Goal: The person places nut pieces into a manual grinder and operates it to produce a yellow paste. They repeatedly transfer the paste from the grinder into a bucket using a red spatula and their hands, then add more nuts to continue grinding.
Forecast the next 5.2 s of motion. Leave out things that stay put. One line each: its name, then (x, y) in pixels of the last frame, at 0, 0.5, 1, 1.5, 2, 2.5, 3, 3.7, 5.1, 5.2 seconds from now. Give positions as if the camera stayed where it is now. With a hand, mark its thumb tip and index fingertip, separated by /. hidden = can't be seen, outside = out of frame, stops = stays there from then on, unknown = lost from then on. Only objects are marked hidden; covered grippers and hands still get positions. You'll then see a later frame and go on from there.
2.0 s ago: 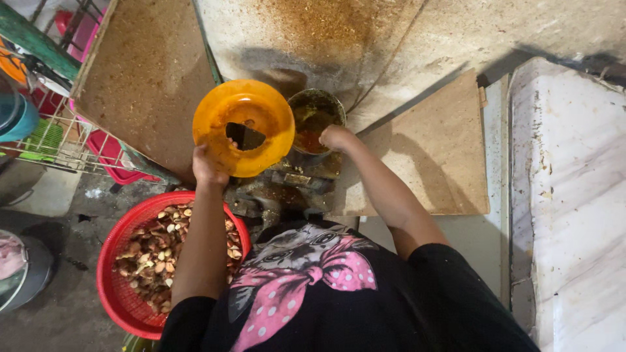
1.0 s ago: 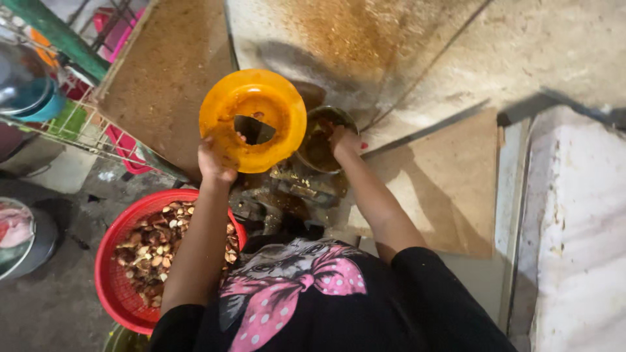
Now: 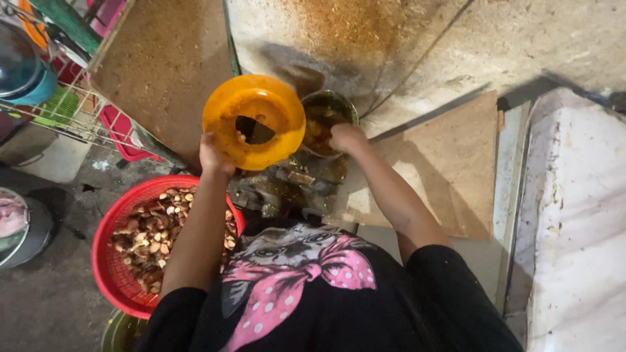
red plastic spatula: (323, 140) (335, 110) (333, 126) (315, 141) (310, 140) (323, 122) (331, 109) (326, 109) (321, 139) (327, 140)
right hand: (332, 143)/(336, 140) (347, 114)/(346, 112) (344, 138)/(345, 136) (323, 150)/(319, 140) (320, 148)/(316, 143) (331, 136)/(329, 127) (344, 128)/(342, 118) (323, 113)/(318, 113) (332, 137)/(336, 142) (335, 138)/(340, 143)

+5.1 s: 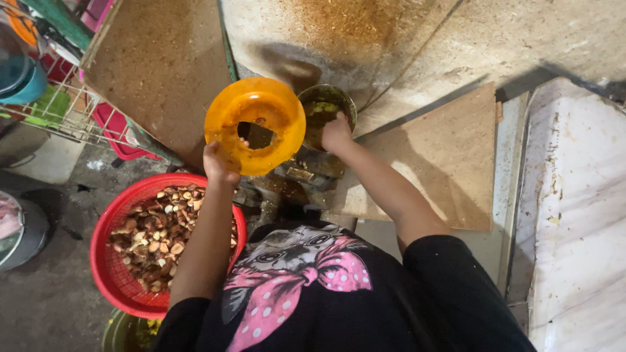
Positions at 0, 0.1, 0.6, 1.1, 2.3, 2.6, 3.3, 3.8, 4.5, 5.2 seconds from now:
orange plastic lid with hole: (255, 127) (253, 125) (254, 126) (254, 127) (259, 124) (259, 124) (239, 138) (251, 126) stops
red plastic spatula: (317, 138) (323, 138) (331, 92) (333, 110) (343, 116) (345, 107) (322, 101) (311, 112) (327, 140) (316, 139)
left hand: (215, 141)/(231, 129) (213, 141)/(228, 129) (214, 141)/(230, 128) (213, 140)/(229, 128) (219, 136)/(235, 125) (221, 137)/(236, 127) (198, 150)/(214, 139) (209, 137)/(225, 126) stops
right hand: (327, 135)/(332, 140) (331, 136)/(335, 141) (347, 96)/(346, 98) (344, 121)/(347, 122) (360, 131)/(354, 118) (361, 128)/(357, 113) (331, 100)/(331, 104) (316, 117)/(315, 117) (343, 131)/(347, 130) (322, 135)/(325, 138)

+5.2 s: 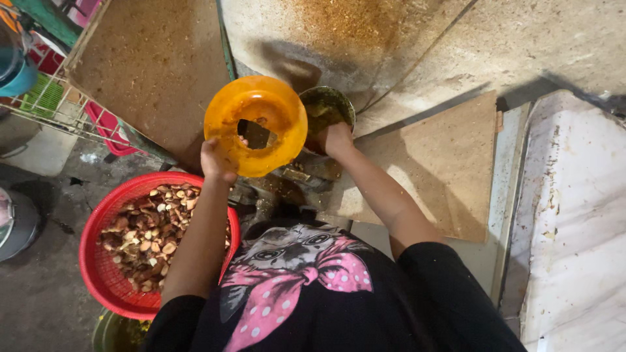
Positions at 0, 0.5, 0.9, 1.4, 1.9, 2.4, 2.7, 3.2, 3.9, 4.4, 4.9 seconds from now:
orange plastic lid with hole: (255, 126) (256, 128) (251, 129) (255, 123) (259, 119) (249, 125) (238, 128) (220, 131) (239, 124) (247, 127) (251, 119)
red plastic spatula: (317, 143) (324, 98) (334, 119) (330, 138) (340, 118) (327, 141) (335, 109) (324, 106) (328, 111) (329, 128) (315, 146)
left hand: (214, 139)/(231, 128) (213, 142)/(229, 130) (208, 142)/(225, 131) (212, 137)/(230, 126) (215, 133)/(233, 122) (208, 138)/(226, 128) (197, 143)/(213, 130) (178, 148)/(197, 134) (198, 141)/(215, 129) (202, 140)/(221, 128) (207, 132)/(223, 121)
right hand: (322, 139)/(326, 142) (337, 101)/(336, 99) (344, 131)/(345, 133) (339, 151)/(341, 152) (354, 133)/(354, 135) (340, 149)/(338, 142) (345, 123)/(344, 122) (322, 107)/(324, 111) (340, 116)/(342, 115) (334, 135)/(338, 130) (319, 153)/(319, 147)

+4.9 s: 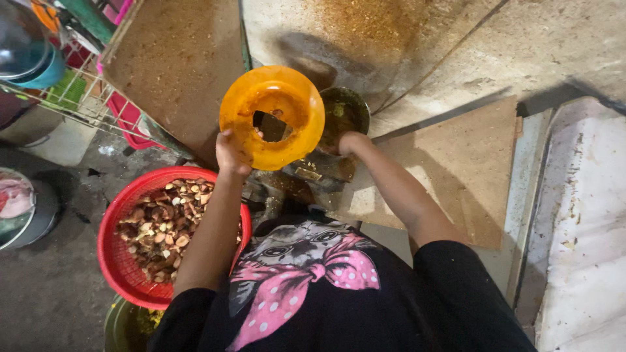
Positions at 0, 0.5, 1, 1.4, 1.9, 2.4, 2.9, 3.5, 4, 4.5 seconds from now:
orange plastic lid with hole: (272, 118) (265, 117) (268, 115) (270, 113) (257, 124) (265, 123) (260, 121) (259, 125) (253, 123) (245, 122)
red plastic spatula: (332, 147) (325, 139) (331, 129) (356, 109) (341, 123) (325, 129) (342, 109) (333, 141) (314, 139) (343, 114)
left hand: (229, 130)/(245, 119) (226, 132)/(243, 121) (228, 131)/(244, 119) (229, 130)/(246, 118) (217, 140)/(233, 127) (222, 137)/(239, 125) (217, 138)/(235, 125) (217, 142)/(233, 129) (212, 142)/(229, 128) (206, 143)/(222, 129)
right hand: (336, 154)/(336, 148) (336, 147)/(337, 149) (342, 139)/(342, 144) (369, 125)/(363, 113) (345, 118)/(346, 121) (324, 140)/(324, 134) (350, 114)/(354, 113) (341, 148)/(338, 148) (323, 146)/(321, 149) (350, 121)/(352, 123)

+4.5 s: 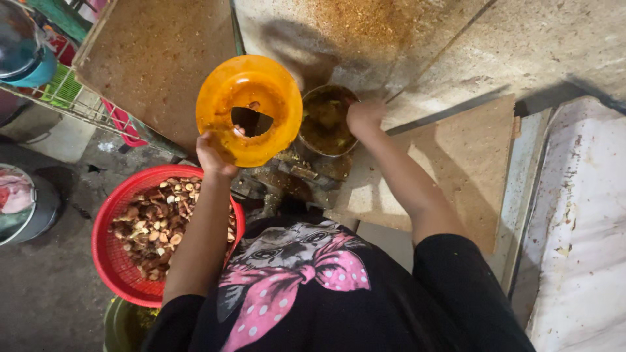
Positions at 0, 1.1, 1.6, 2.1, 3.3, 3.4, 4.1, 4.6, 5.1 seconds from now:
orange plastic lid with hole: (248, 110) (267, 102) (278, 95) (285, 94) (183, 204) (171, 219) (157, 251) stops
red plastic spatula: (348, 105) (352, 114) (341, 135) hidden (234, 172) (209, 198) (173, 225) (173, 225) (168, 228)
left hand: (209, 132)/(225, 117) (225, 122)/(244, 108) (238, 116)/(255, 104) (243, 114)/(259, 99) (145, 223)/(152, 206) (133, 237)/(144, 222) (107, 257)/(77, 259) (154, 237)/(131, 241) (163, 247)/(143, 249)
right hand: (355, 111)/(357, 114) (354, 125)/(352, 120) (339, 144)/(338, 143) (316, 136)/(317, 134) (248, 193)/(246, 185) (219, 213)/(221, 206) (287, 168)/(284, 167) (289, 172)/(285, 169) (183, 227)/(174, 216)

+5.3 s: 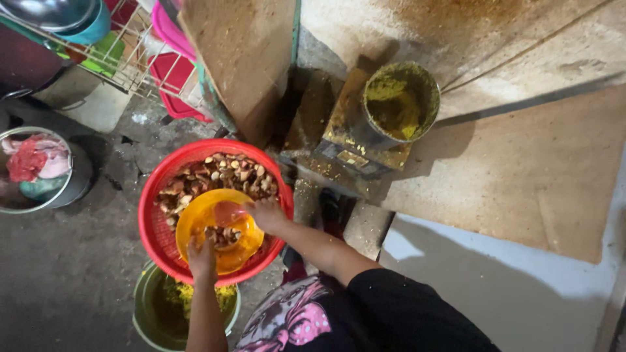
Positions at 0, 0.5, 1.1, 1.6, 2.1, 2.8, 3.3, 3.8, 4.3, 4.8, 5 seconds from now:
orange plastic lid with hole: (219, 232) (227, 224) (232, 236) stops
red plastic spatula: (235, 212) (352, 124) (388, 114) (378, 120) (392, 116) (418, 109) (435, 98) (432, 93) (377, 117) (170, 280) (130, 332)
lump of yellow paste: hidden hidden hidden (424, 87) (419, 86) (443, 95) (464, 85) (454, 82) (380, 139) outside outside
left hand: (210, 234)/(192, 234) (228, 189)/(209, 181) (404, 139)/(386, 71) (405, 140)/(393, 73) (399, 133)/(393, 72) (411, 136)/(376, 91) (391, 119)/(370, 93) (409, 116)/(403, 101) (356, 146)/(351, 120) (174, 324)/(159, 304) outside
right hand: (255, 213)/(245, 205) (357, 147)/(354, 148) (386, 111)/(382, 115) (379, 102)/(370, 96) (386, 99)/(381, 110) (419, 118)/(426, 110) (438, 108)/(435, 101) (433, 106)/(437, 99) (377, 134)/(378, 114) (181, 308)/(178, 283) outside/(134, 337)

